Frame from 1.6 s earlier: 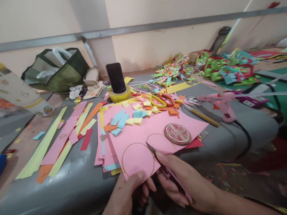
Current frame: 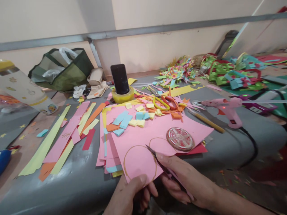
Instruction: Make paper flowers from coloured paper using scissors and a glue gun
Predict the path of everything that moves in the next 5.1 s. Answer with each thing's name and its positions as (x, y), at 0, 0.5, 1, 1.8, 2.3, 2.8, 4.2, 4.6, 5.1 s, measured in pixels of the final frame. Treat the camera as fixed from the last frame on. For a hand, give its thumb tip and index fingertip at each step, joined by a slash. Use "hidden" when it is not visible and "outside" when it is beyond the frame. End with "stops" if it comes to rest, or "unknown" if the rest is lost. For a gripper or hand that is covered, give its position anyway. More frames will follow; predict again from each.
pink thread snips: (168, 171) (169, 171) (180, 147) (159, 152) (157, 152) (154, 151) (152, 151) (151, 151) (149, 148)
pink paper sheet with traced circles: (160, 137) (160, 137) (161, 133) (160, 133) (159, 132) (158, 131) (157, 131) (156, 131) (155, 129)
left hand: (149, 173)/(154, 194) (151, 165)/(150, 180) (152, 162)/(154, 182) (150, 165)/(152, 180) (152, 165)/(151, 178) (151, 168)/(152, 183) (150, 167)/(149, 179) (148, 166)/(147, 182) (148, 165)/(145, 179)
right hand: (155, 153)/(165, 179) (155, 152)/(162, 176) (181, 153)/(170, 140) (165, 154)/(154, 146) (165, 156)/(154, 146) (162, 153)/(150, 143) (160, 154)/(148, 144) (162, 154)/(147, 145) (160, 150)/(146, 141)

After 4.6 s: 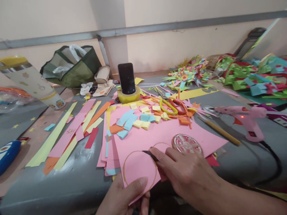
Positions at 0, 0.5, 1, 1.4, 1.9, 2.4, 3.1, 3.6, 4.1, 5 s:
pink thread snips: (154, 158) (153, 154) (152, 152) (151, 151) (151, 151) (148, 150) (144, 149) (141, 148) (139, 148) (135, 148)
pink paper sheet with traced circles: (161, 137) (161, 136) (159, 134) (157, 132) (158, 133) (157, 132) (155, 132) (153, 131) (151, 129) (160, 155)
pink paper circle: (140, 171) (140, 170) (141, 171) (140, 169) (140, 170) (140, 170) (140, 171) (138, 170) (138, 169) (134, 167)
left hand: (150, 175)/(148, 193) (150, 175)/(146, 190) (140, 158)/(150, 166) (140, 157)/(149, 172) (141, 158)/(150, 169) (141, 160)/(148, 171) (140, 159)/(149, 168) (140, 160)/(145, 181) (138, 159)/(144, 183) (135, 159)/(136, 184)
right hand: (166, 162)/(151, 151) (164, 158)/(149, 147) (166, 152)/(149, 146) (165, 153)/(147, 145) (164, 155)/(147, 145) (162, 155)/(143, 145) (159, 155)/(141, 145) (158, 152)/(140, 144) (154, 147)/(137, 143) (148, 143)/(133, 143)

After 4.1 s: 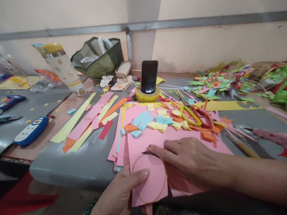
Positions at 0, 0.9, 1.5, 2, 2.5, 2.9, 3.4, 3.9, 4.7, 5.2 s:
pink thread snips: (152, 153) (148, 153) (141, 154) (138, 156) (135, 158) (133, 160) (132, 161) (140, 154) (156, 148) (240, 145)
pink paper sheet with traced circles: (169, 137) (175, 170) (176, 170) (177, 171) (176, 171) (176, 172) (175, 173) (193, 159) stops
pink paper circle: (149, 177) (146, 174) (145, 173) (144, 176) (144, 179) (144, 181) (143, 183) (141, 189) (141, 213) (172, 155)
left hand: (151, 167)/(154, 194) (149, 166)/(146, 192) (147, 166)/(144, 194) (146, 167)/(147, 174) (145, 169)/(149, 166) (146, 175)/(152, 164) (143, 173)/(150, 160) (144, 179)/(152, 168) (143, 209)/(141, 164) (182, 151)/(176, 138)
right hand: (168, 158)/(151, 148) (163, 151)/(147, 147) (157, 150)/(143, 148) (153, 151)/(140, 149) (150, 153)/(136, 152) (148, 154)/(135, 153) (147, 155)/(134, 154) (143, 159)/(132, 147) (142, 162)/(145, 148) (199, 151)/(211, 145)

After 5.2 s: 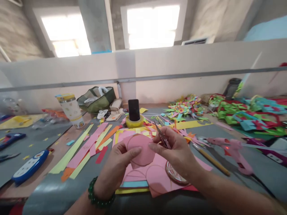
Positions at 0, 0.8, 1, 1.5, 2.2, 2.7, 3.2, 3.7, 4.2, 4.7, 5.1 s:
pink thread snips: (164, 139) (160, 138) (159, 139) (158, 140) (157, 142) (157, 142) (157, 142) (157, 143) stops
pink paper circle: (140, 150) (146, 141) (147, 143) (147, 143) (146, 144) (146, 145) (147, 147) (147, 149) (147, 150) (148, 151) (149, 154)
left hand: (143, 145)/(143, 142) (149, 137)/(151, 143) (149, 138)/(151, 145) (150, 138)/(150, 147) (149, 138)/(150, 144) (150, 138)/(150, 146) (151, 140)/(150, 147) (151, 141)/(153, 148) (152, 143)/(151, 150) (151, 141)/(152, 145) (153, 144)/(153, 147)
right hand: (150, 144)/(156, 142) (162, 134)/(160, 147) (161, 136)/(161, 149) (161, 137)/(162, 149) (160, 138)/(157, 150) (160, 138)/(155, 149) (160, 139)/(157, 150) (159, 140)/(156, 152) (159, 139)/(158, 152) (158, 140)/(161, 154) (158, 141)/(160, 155)

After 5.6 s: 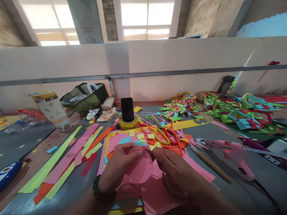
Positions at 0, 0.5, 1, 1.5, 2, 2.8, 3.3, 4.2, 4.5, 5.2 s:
pink thread snips: (152, 154) (152, 154) (150, 152) (157, 154) (153, 149) (151, 157) (149, 159) (150, 156) (154, 148) (198, 179)
pink paper circle: (140, 167) (140, 168) (142, 170) (143, 172) (141, 161) (141, 171) (141, 177) (142, 175) (141, 173) (137, 170)
round shiny pocket mirror: (174, 187) (174, 187) (174, 187) (174, 187) (174, 187) (174, 187) (174, 187) (174, 187) (174, 187) (195, 181)
left hand: (145, 151)/(145, 152) (147, 152)/(146, 154) (147, 153)/(144, 155) (150, 154)/(146, 157) (146, 152)/(144, 161) (149, 157)/(149, 166) (151, 164)/(153, 170) (151, 163)/(153, 167) (151, 162)/(151, 165) (153, 163)/(148, 169)
right hand: (154, 149)/(152, 164) (155, 153)/(150, 165) (152, 150)/(145, 161) (147, 164)/(151, 160) (158, 151)/(149, 150) (153, 153)/(148, 163) (150, 157)/(150, 167) (152, 153)/(151, 167) (159, 145)/(157, 156) (188, 186)/(187, 166)

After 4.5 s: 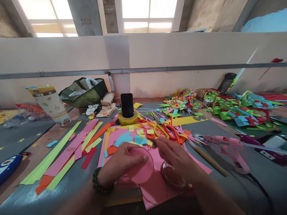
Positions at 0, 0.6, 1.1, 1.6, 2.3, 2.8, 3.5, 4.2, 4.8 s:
pink thread snips: (153, 142) (196, 172) (203, 173) (188, 153) (179, 163) stops
pink paper circle: (140, 165) (136, 163) (134, 162) (134, 162) (134, 162) (134, 162) hidden hidden hidden
round shiny pocket mirror: (173, 177) (190, 172) (192, 168) (165, 154) (183, 146) (202, 126) (210, 137) (212, 137) (210, 134)
pink glue gun: (230, 147) (230, 147) (230, 147) (230, 147) (230, 147) (235, 146) (243, 144) (240, 144) (237, 144)
left hand: (150, 155)/(150, 158) (152, 156)/(147, 161) (149, 155)/(149, 141) (158, 147)/(151, 150) (175, 138)/(166, 140) (198, 121)/(193, 122) (199, 127)/(194, 125) (211, 138)/(207, 133) (202, 131)/(198, 126)
right hand: (158, 139)/(156, 149) (185, 177)/(185, 159) (187, 172)/(187, 164) (186, 155)/(182, 155) (239, 153)/(244, 159) unknown

